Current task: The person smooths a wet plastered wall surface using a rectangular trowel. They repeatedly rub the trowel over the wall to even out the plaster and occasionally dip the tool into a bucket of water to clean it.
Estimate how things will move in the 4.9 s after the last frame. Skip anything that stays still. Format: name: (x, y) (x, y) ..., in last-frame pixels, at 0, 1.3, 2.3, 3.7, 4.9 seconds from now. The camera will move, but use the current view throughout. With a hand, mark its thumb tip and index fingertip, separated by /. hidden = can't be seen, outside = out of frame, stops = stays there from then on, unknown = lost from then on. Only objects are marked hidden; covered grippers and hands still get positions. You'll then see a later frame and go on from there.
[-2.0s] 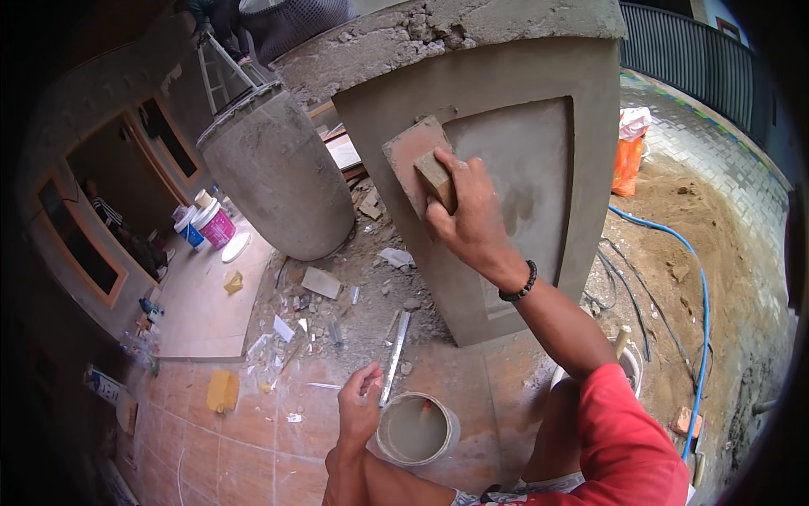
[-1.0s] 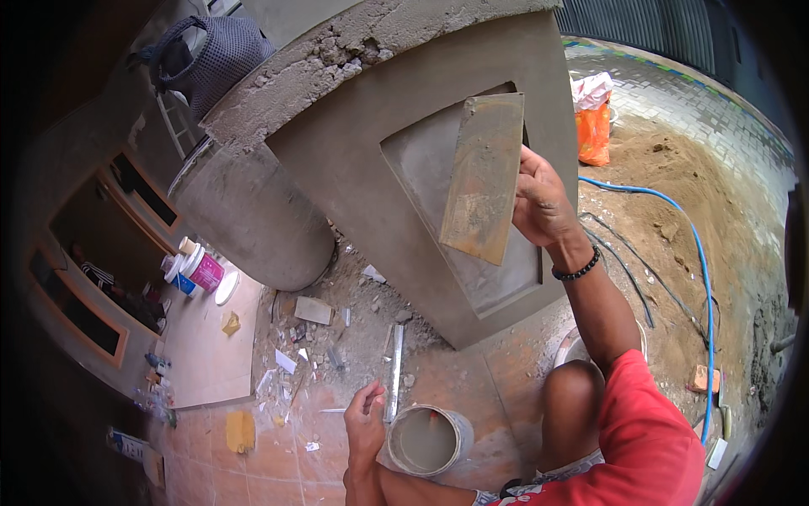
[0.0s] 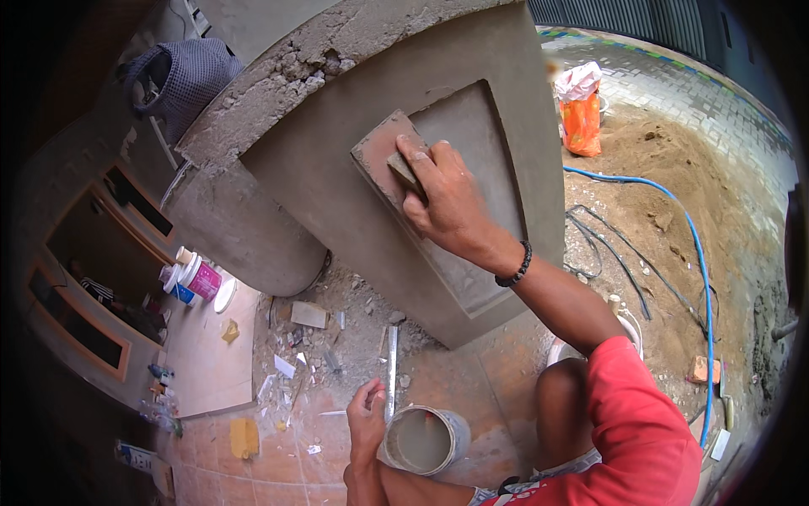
rectangular trowel with wooden handle: (397, 167) (430, 149) (450, 144) (444, 140) (523, 172)
right hand: (418, 191)/(406, 139) (446, 165)/(444, 110) (469, 147)/(471, 109) (455, 162)/(455, 115) (551, 169)/(521, 133)

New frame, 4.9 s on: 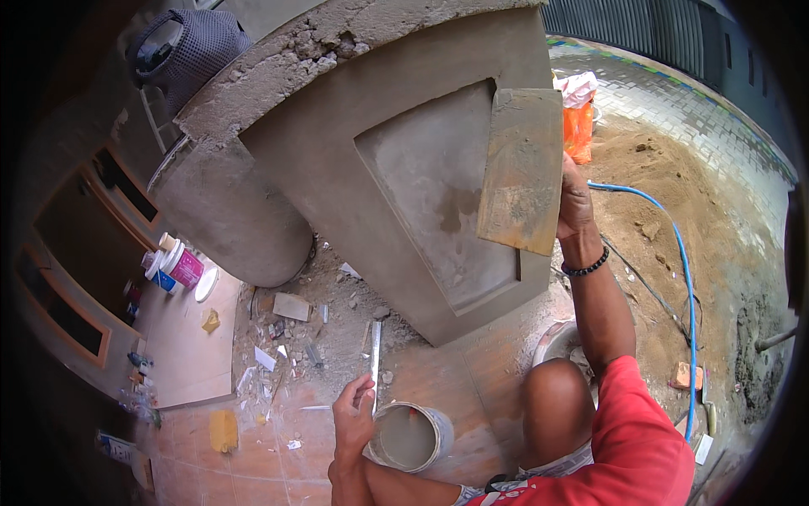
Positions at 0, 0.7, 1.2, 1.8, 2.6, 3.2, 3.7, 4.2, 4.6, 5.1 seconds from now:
rectangular trowel with wooden handle: (521, 171) (533, 104) (532, 75) (545, 53) (517, 105) (539, 171) (448, 394) (419, 432) (434, 284) (441, 135)
left hand: (371, 392)/(369, 378) (378, 390)/(376, 374) (376, 391)/(374, 375) (373, 387)/(370, 374) (382, 389)/(380, 372) (383, 390)/(380, 374) (338, 398)/(330, 383) (312, 420)/(307, 407) (313, 406)/(311, 396) (335, 392)/(334, 382)
right hand: (548, 169)/(520, 134) (552, 115)/(514, 96) (554, 82)/(512, 70) (556, 63)/(535, 40) (515, 111)/(506, 84) (538, 178)/(530, 150) (444, 393)/(418, 376) (409, 438)/(399, 437) (450, 289)/(436, 240) (456, 140)/(462, 111)

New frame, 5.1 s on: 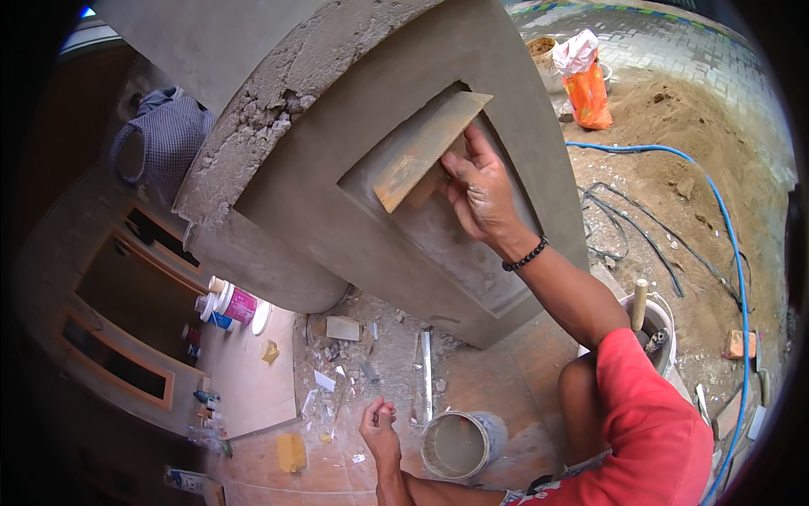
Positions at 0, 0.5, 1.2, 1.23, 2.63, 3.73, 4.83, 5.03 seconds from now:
rectangular trowel with wooden handle: (430, 151) (420, 135) (423, 160) (425, 159) (419, 198) (516, 48) (556, 197) (502, 134)
left hand: (385, 409)/(383, 399) (385, 406)/(384, 399) (394, 401)/(394, 393) (395, 401)/(394, 393) (401, 400)/(400, 391) (405, 401)/(403, 391) (414, 398)/(413, 387) (414, 395)/(413, 384)
right hand: (443, 154)/(448, 117) (437, 135)/(443, 96) (440, 161)/(440, 121) (443, 159)/(442, 120) (440, 188)/(439, 146) (537, 65)/(505, 41) (568, 204)/(549, 168) (516, 141)/(502, 100)

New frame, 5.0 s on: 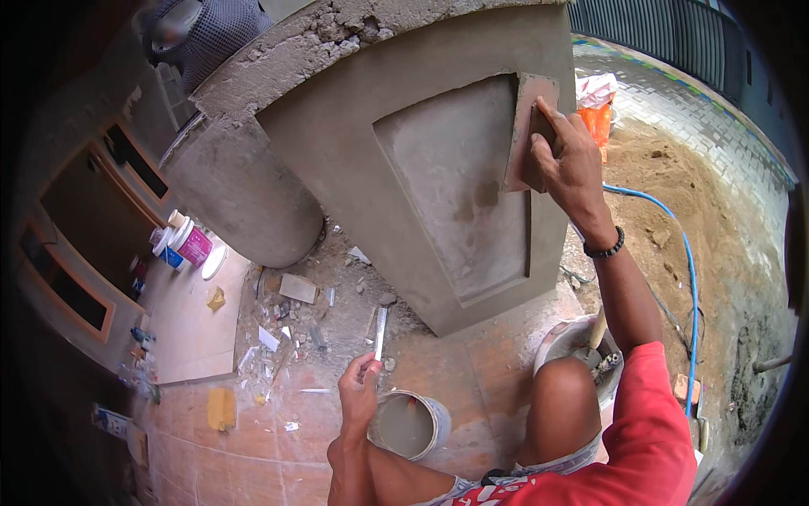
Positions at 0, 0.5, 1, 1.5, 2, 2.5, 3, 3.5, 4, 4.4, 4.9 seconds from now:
rectangular trowel with wooden handle: (531, 133) (432, 121) (375, 168) (470, 143) (465, 119) (384, 152) (448, 115) (481, 153) (384, 157) (379, 146) (425, 127)
left hand: (373, 367)/(372, 356) (366, 372)/(366, 359) (370, 367)/(370, 357) (363, 374)/(363, 362) (359, 380)/(357, 366) (362, 378)/(360, 365) (360, 380)/(358, 366) (366, 378)/(365, 365) (370, 375)/(369, 361) (374, 372)/(372, 359) (375, 371)/(374, 357)
right hand: (541, 142)/(540, 104) (443, 122)/(447, 86) (399, 158)/(411, 121) (509, 138)/(502, 109) (501, 118)/(496, 91) (418, 150)/(423, 117) (478, 121)/(484, 90) (486, 156)/(505, 120) (399, 159)/(408, 113) (382, 154)/(396, 114) (427, 131)/(445, 95)

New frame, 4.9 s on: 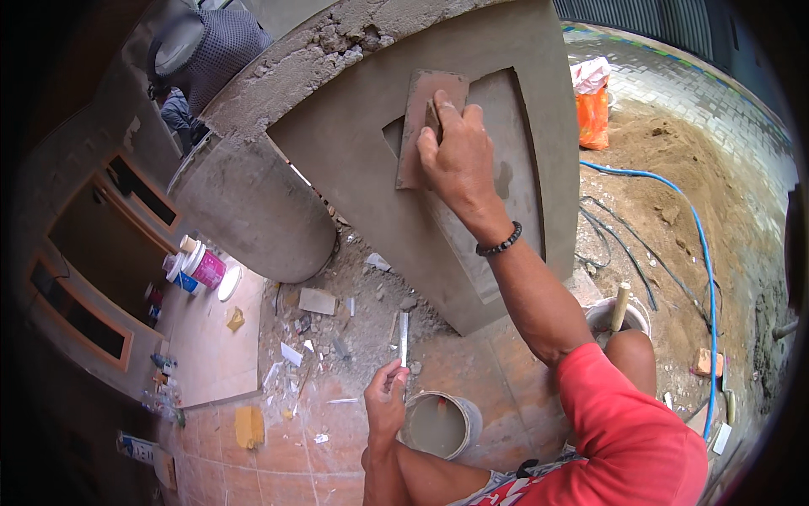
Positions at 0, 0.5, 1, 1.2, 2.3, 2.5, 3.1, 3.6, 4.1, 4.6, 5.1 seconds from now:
rectangular trowel with wooden handle: (430, 129) (431, 131) (479, 128) (478, 113) (456, 177) (449, 193) (435, 180) (442, 185) (444, 188) (413, 205) (550, 148)
right hand: (432, 133)/(445, 96) (434, 139)/(441, 102) (500, 124)/(504, 96) (499, 109)/(502, 83) (483, 170)/(465, 134) (472, 184)/(450, 147) (446, 165)/(415, 146) (450, 174)/(418, 159) (453, 183)/(424, 148) (432, 217)/(406, 183) (570, 140)/(546, 103)

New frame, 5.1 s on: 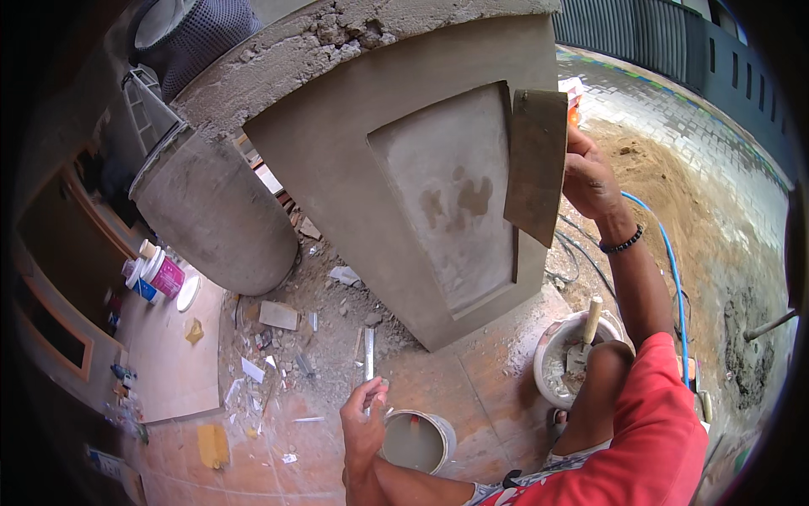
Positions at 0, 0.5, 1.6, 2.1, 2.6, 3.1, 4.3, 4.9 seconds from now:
rectangular trowel with wooden handle: (536, 164) (541, 109) (540, 145) (548, 179) (541, 195) (540, 224) hidden (506, 331)
left hand: (381, 395)/(378, 380) (384, 393)/(382, 378) (388, 396)/(387, 381) (395, 399)/(394, 383) (457, 392)/(459, 371) (501, 351)/(502, 335) (343, 421)/(337, 407) (436, 383)/(430, 357)
right hand: (557, 157)/(534, 119) (554, 122)/(526, 101) (545, 147)/(530, 113) (554, 183)/(539, 153) (542, 191)/(529, 162) (539, 228)/(528, 207) (414, 439)/(412, 438) (503, 314)/(485, 320)

